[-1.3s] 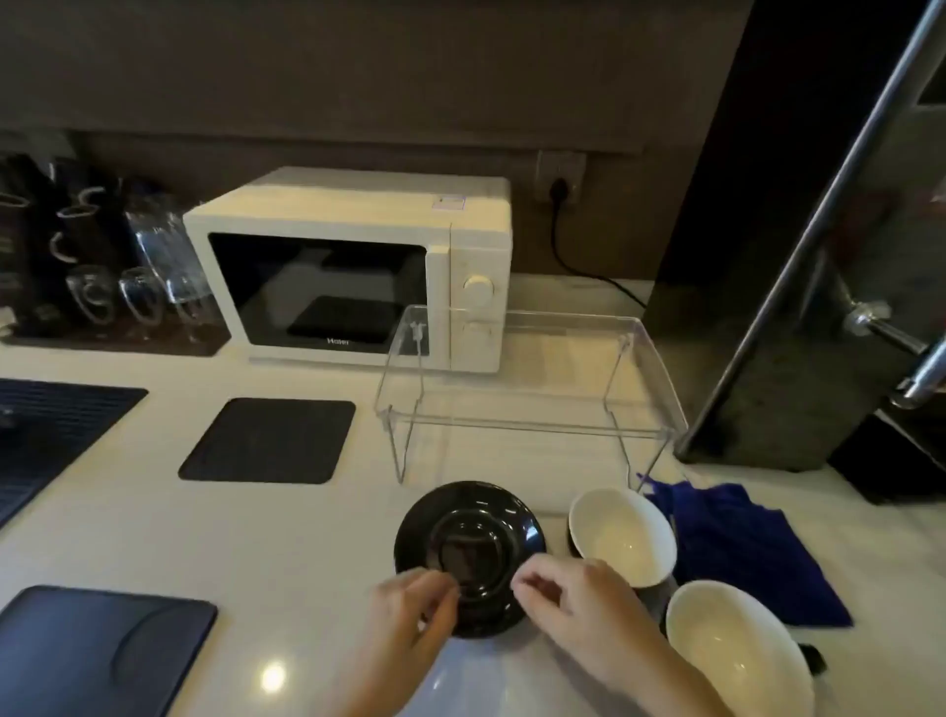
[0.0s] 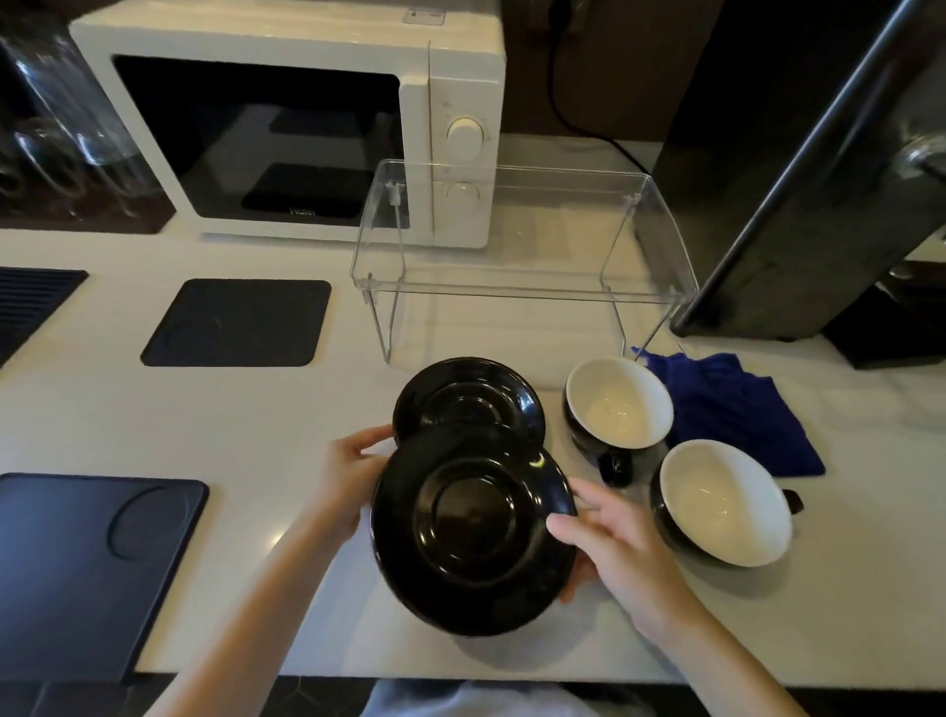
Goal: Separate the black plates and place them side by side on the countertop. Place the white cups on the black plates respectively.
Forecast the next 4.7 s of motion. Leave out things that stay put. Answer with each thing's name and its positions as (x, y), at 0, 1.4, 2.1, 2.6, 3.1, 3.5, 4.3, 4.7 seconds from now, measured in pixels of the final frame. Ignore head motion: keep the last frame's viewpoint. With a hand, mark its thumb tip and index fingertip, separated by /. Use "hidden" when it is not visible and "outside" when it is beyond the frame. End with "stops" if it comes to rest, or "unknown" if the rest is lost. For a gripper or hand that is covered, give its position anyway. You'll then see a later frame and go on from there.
black saucer: (473, 528) (477, 566) stops
black cup with white interior: (723, 504) (723, 504) (723, 504) (685, 499) (510, 519) (480, 540) stops
black cup with white interior: (618, 407) (618, 407) (619, 406) (583, 387) (484, 374) (469, 377) stops
left hand: (411, 458)/(409, 427) (482, 434)/(484, 428) (636, 461)/(647, 487) (558, 429)/(570, 465) (445, 412)/(448, 449) (431, 411)/(435, 446) (426, 415)/(443, 431) (392, 567)/(407, 571)
right hand: (546, 518)/(527, 487) (553, 541)/(550, 523) (760, 489)/(787, 530) (732, 477)/(754, 517) (558, 481)/(585, 520) (528, 493)/(564, 531) (547, 486)/(543, 506) (554, 557)/(541, 537)

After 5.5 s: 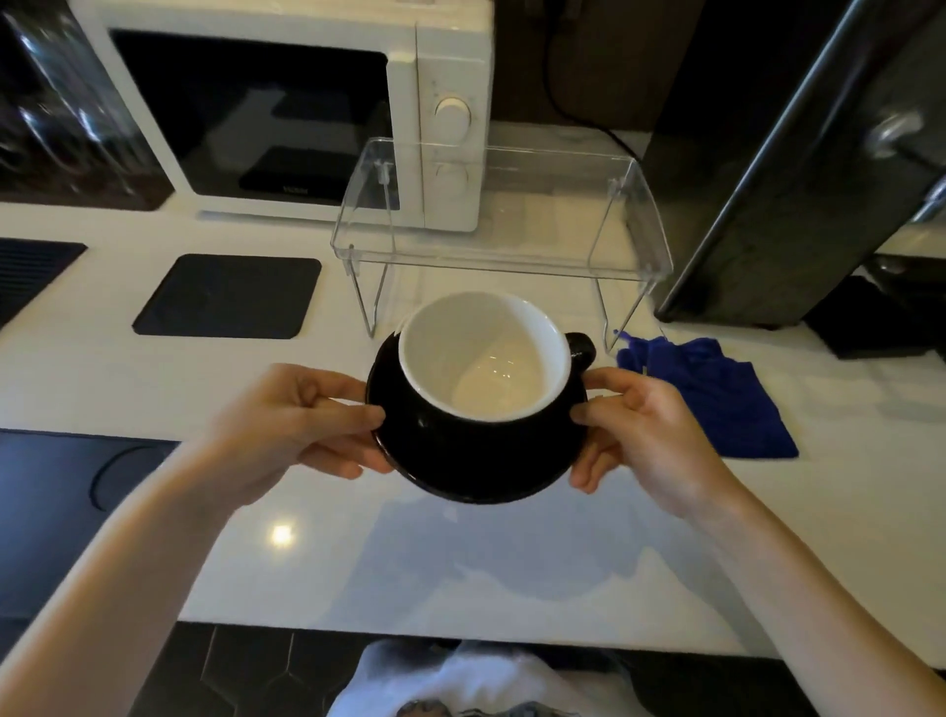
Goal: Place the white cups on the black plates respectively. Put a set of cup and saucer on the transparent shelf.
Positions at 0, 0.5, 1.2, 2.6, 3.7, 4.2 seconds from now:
black saucer: (476, 415) (552, 216) (565, 219) (578, 191) stops
black cup with white interior: (483, 361) (560, 160) (572, 179) (587, 151) stops
black cup with white interior: (445, 345) (445, 345) (445, 345) (445, 345) (448, 349) (446, 364)
left hand: (385, 424)/(403, 412) (469, 223)/(482, 223) (504, 224)/(508, 231) (568, 227)/(529, 173) (389, 351)/(381, 354) (378, 396)/(386, 398)
right hand: (568, 408)/(555, 392) (630, 219)/(612, 212) (624, 216)/(617, 212) (661, 249)/(657, 232) (500, 380)/(510, 353) (507, 408)/(503, 399)

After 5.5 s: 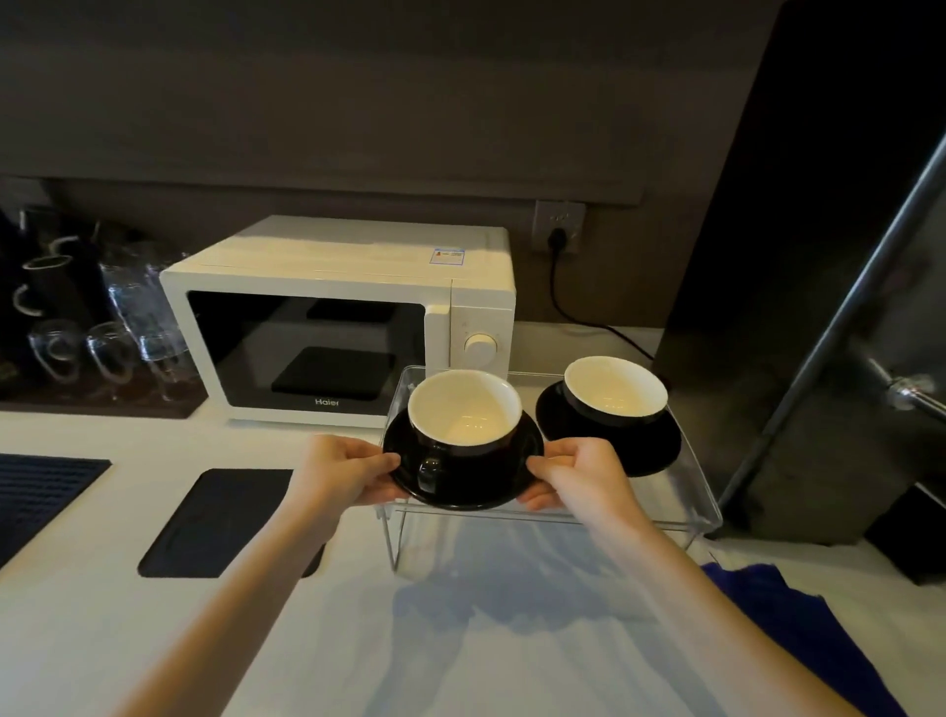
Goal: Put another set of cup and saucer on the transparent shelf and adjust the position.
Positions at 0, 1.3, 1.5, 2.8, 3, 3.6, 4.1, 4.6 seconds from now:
black saucer: (463, 454) (457, 445) (457, 439) (460, 424) stops
black cup with white interior: (464, 415) (460, 410) (461, 406) (464, 390) stops
left hand: (393, 462)/(398, 465) (369, 484)/(403, 522) (365, 484)/(402, 521) (366, 489)/(400, 524) (367, 489)/(399, 525) (368, 490)/(403, 526) (368, 492)/(404, 531) (457, 509)/(450, 494)
right hand: (526, 460)/(522, 459) (455, 559)/(479, 480) (457, 546)/(477, 470) (417, 463)/(410, 452) (464, 470)/(457, 473) (465, 470)/(471, 455) (484, 463)/(487, 442) (635, 461)/(623, 435)

